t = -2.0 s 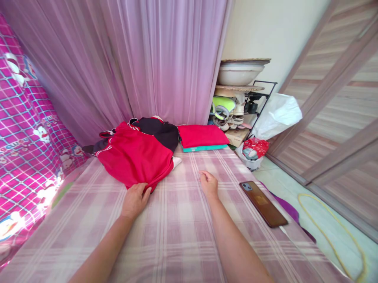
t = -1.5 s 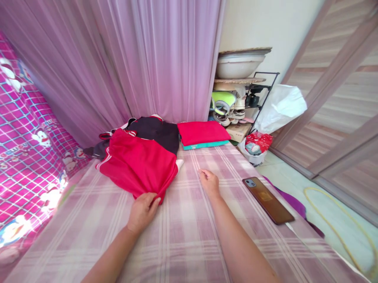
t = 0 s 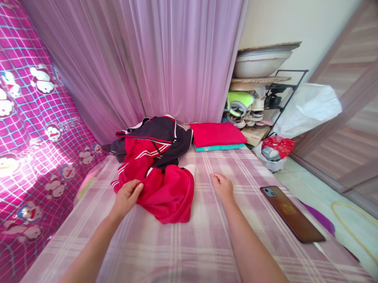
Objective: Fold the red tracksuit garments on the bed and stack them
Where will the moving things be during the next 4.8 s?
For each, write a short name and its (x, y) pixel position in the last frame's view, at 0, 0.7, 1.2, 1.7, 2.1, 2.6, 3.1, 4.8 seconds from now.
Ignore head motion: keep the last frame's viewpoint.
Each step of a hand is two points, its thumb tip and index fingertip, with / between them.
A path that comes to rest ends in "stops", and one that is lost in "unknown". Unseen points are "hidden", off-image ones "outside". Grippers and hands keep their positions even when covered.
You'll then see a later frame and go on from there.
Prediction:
red tracksuit jacket with black sleeves: (161, 190) (163, 186) (171, 183) (176, 191) (174, 199) (174, 198) (167, 201) (156, 187)
left hand: (143, 184)/(144, 188) (143, 189)/(148, 188) (177, 210)/(181, 212) (168, 202)/(172, 195) (161, 168)/(162, 166) (156, 174)/(153, 174) (138, 187)/(137, 182) (105, 185)/(110, 184)
right hand: (213, 176)/(209, 175) (208, 164)/(205, 160) (220, 168)/(220, 159) (197, 166)/(193, 161) (215, 200)/(205, 202) (206, 164)/(200, 159) (203, 169)/(203, 169) (224, 173)/(226, 167)

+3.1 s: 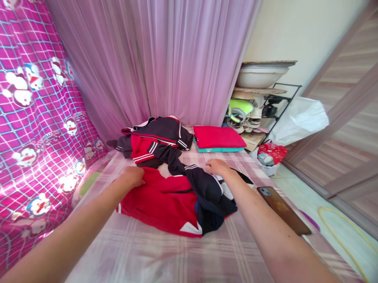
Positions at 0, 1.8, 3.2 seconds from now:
red tracksuit jacket with black sleeves: (171, 197) (161, 183) (167, 184)
left hand: (144, 182)/(143, 178) (113, 179)/(116, 178) (119, 183)/(122, 184)
right hand: (206, 168)/(206, 169) (225, 173)/(226, 168) (223, 170)/(225, 171)

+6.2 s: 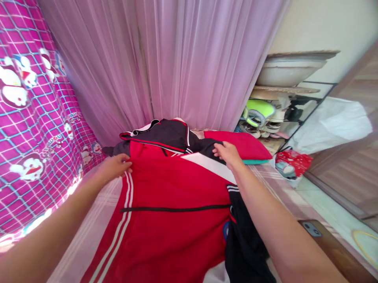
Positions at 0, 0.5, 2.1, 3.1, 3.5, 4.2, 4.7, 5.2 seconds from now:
red tracksuit jacket with black sleeves: (177, 214) (177, 205) (180, 213) (180, 214) (179, 211) (183, 217) (183, 218) (181, 210)
right hand: (214, 145)/(212, 146) (216, 162)/(216, 153) (281, 210)/(278, 212) (242, 176)/(242, 182) (259, 225)/(260, 230) (256, 187)/(251, 190) (238, 174)/(237, 173) (241, 180)/(239, 177)

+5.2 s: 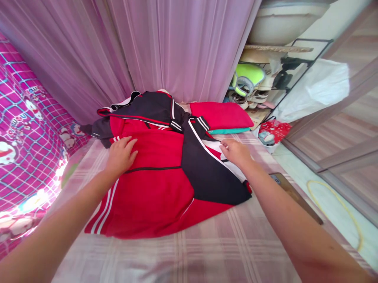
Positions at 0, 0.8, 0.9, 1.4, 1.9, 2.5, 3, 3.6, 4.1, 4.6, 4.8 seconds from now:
red tracksuit jacket with black sleeves: (165, 177) (170, 180) (171, 180) (169, 184) (166, 185) (169, 183) (170, 180) (171, 190) (173, 184) (170, 183) (170, 180)
left hand: (137, 150)/(138, 141) (165, 235)/(172, 223) (166, 236)/(170, 228) (147, 239)/(154, 229) (93, 234)/(104, 231) (104, 233)/(107, 223) (107, 225)/(108, 219) (109, 223)/(110, 215) (110, 222)/(109, 217) (128, 200)/(129, 197) (173, 205)/(175, 188)
right hand: (220, 147)/(220, 145) (258, 209)/(253, 207) (256, 215)/(253, 212) (214, 215)/(205, 209) (200, 232)/(199, 230) (214, 166)/(211, 158) (201, 147)/(203, 143) (252, 120)/(260, 125) (229, 174)/(235, 177) (202, 182)/(201, 181) (191, 176)/(187, 164)

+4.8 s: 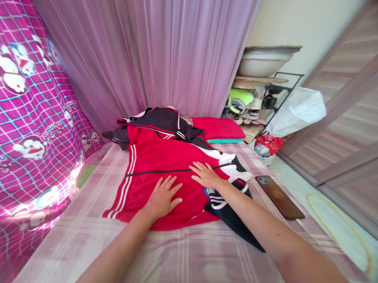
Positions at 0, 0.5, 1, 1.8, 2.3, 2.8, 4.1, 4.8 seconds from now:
left hand: (179, 197)/(180, 184) (182, 202)/(182, 185) (180, 204)/(182, 185) (181, 200)/(181, 184) (180, 199)/(181, 184) (181, 201)/(181, 184) (143, 148)/(140, 149) unknown
right hand: (193, 176)/(190, 166) (204, 152)/(203, 151) unknown

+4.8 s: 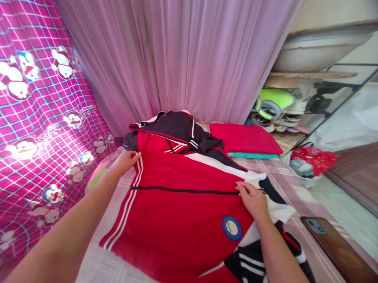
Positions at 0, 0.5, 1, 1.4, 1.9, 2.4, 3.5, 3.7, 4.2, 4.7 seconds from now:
red tracksuit jacket with black sleeves: (187, 201) (185, 203) (186, 203) (187, 203) (190, 202) (191, 202) (179, 203) (178, 203) (181, 201) (180, 201)
right hand: (239, 185)/(234, 183) (239, 185)/(234, 183) (258, 184)/(259, 180) (253, 184)/(255, 185) (254, 184)/(257, 183) (255, 185)/(256, 184) (244, 175)/(244, 174) (219, 156)/(221, 150) (206, 154)/(206, 154) (207, 153)/(209, 144)

